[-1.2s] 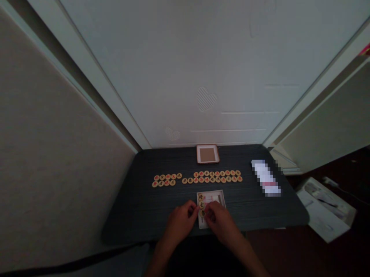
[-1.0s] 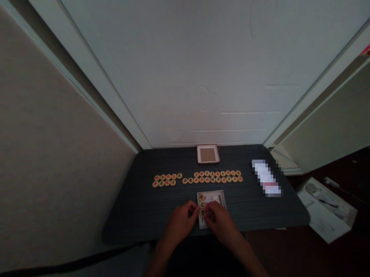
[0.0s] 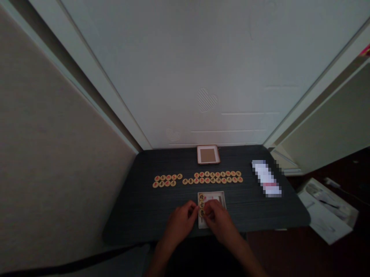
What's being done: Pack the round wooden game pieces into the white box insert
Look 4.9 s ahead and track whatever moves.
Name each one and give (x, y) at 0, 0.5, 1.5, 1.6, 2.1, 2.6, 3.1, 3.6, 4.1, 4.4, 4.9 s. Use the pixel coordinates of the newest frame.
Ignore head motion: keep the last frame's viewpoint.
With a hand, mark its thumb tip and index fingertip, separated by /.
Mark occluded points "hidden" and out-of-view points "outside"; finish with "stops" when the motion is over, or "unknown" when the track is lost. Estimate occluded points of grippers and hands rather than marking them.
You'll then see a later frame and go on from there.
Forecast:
round wooden game piece: (173, 183) (173, 183) (173, 183) (173, 183) (176, 188) (178, 193) (198, 199) (209, 203) stops
left hand: (198, 208)/(199, 213) (195, 203)/(196, 209) (171, 188)/(171, 182) (174, 189)/(174, 182) (177, 192)/(176, 185) (179, 195)/(179, 191) (199, 199)/(198, 198) (210, 207)/(210, 202) (212, 208)/(213, 201) (210, 207)/(212, 200) (209, 206)/(211, 201)
right hand: (207, 215)/(204, 213) (210, 213)/(207, 208) (235, 198)/(234, 198) (235, 198)/(234, 199) (235, 198)/(234, 199) (232, 199)/(231, 198) (222, 205)/(220, 203) (214, 208)/(211, 207) (215, 206)/(213, 204) (214, 207)/(213, 203) (214, 209)/(212, 201)

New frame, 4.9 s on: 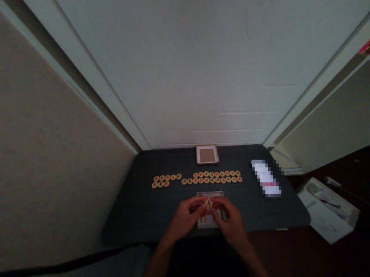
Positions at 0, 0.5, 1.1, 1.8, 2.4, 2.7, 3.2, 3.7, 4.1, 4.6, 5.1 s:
right hand: (212, 210)/(211, 201) (213, 209)/(210, 205) (214, 208)/(212, 208) (213, 207)/(213, 206) (212, 208)/(210, 210) (213, 207)/(211, 214) (213, 210)/(210, 210) (211, 212)/(207, 203) stops

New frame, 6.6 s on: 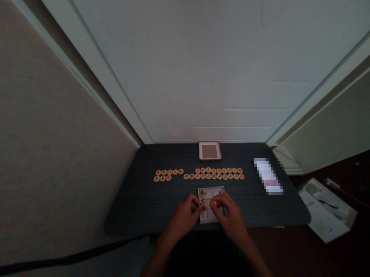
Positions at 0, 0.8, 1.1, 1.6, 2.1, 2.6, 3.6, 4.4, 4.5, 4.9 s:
round wooden game piece: (213, 204) (213, 203) (212, 203) (205, 212) (204, 215) stops
left hand: (203, 206)/(200, 205) (200, 206)/(199, 195) (200, 214)/(202, 198) (200, 215)/(203, 201) (200, 216)/(203, 202) (200, 215)/(202, 201) (199, 213)/(199, 194) (198, 210)/(197, 192) (196, 207)/(196, 190) (190, 194)/(191, 184)
right hand: (212, 204)/(211, 204) (213, 204)/(208, 202) (211, 205)/(205, 201) (207, 212)/(205, 213) (208, 214)/(206, 217) (207, 214)/(205, 216) (207, 209)/(205, 209) (211, 205)/(207, 203) (214, 203)/(210, 201) (232, 192)/(231, 190)

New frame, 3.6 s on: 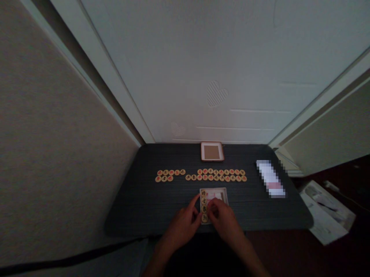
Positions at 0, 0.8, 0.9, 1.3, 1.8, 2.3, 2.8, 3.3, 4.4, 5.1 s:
round wooden game piece: (164, 179) (164, 179) (164, 179) (164, 179) (164, 179) (164, 180) (164, 182) (165, 188) (212, 199) (214, 199)
left hand: (202, 215)/(201, 196) (200, 212)/(199, 193) (198, 208)/(198, 192) (193, 196)/(194, 185) (193, 185)/(195, 179) (178, 179)/(178, 175) (166, 191)/(166, 186) (168, 191)/(167, 187) (213, 201)/(211, 201) (210, 201)/(211, 197)
right hand: (209, 211)/(207, 210) (213, 207)/(209, 205) (217, 205)/(213, 203) (235, 194)/(233, 192) (235, 197)/(233, 194) (235, 197)/(232, 194) (234, 197)/(232, 195) (235, 197)/(233, 195) (219, 205)/(216, 204) (218, 202)/(217, 201)

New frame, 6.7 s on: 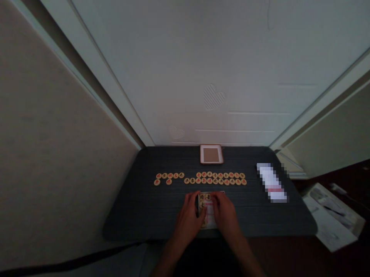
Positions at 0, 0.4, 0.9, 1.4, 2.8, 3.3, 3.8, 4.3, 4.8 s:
round wooden game piece: (193, 181) (193, 181) (193, 181) (193, 181) (192, 187) (192, 192) (191, 194) (196, 193) (214, 202)
left hand: (203, 207)/(201, 193) (201, 201)/(200, 190) (199, 200)/(198, 189) (188, 186)/(189, 179) (192, 191)/(192, 185) (193, 195)/(193, 190) (191, 196)/(193, 193) (198, 194)/(198, 193) (214, 205)/(213, 203)
right hand: (215, 200)/(210, 198) (212, 201)/(207, 199) (221, 198)/(219, 196) (235, 197)/(238, 209) (234, 197)/(234, 205) (234, 197)/(234, 205) (234, 197)/(234, 204) (232, 201)/(232, 206) (217, 210)/(214, 203)

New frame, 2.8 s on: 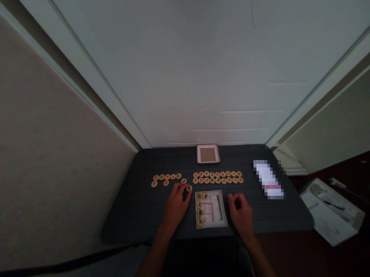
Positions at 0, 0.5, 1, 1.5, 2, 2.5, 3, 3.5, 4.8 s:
round wooden game piece: (189, 188) (189, 193) (188, 194) (192, 194) (210, 202) (211, 203) (213, 205) (214, 204) (218, 205)
left hand: (189, 191)/(189, 185) (190, 195)/(191, 191) (188, 197)/(190, 193) (194, 194)/(194, 194) (209, 204)/(210, 202) (209, 205)/(211, 201) (213, 209)/(214, 203) (213, 205)/(212, 204) (191, 207)/(195, 196)
right hand: (230, 196)/(231, 204) (230, 196)/(231, 204) (231, 196)/(231, 203) (228, 200)/(229, 205) (213, 210)/(210, 202) (211, 210)/(209, 201) (216, 204)/(215, 204) (215, 206)/(214, 205) (215, 207)/(215, 205)

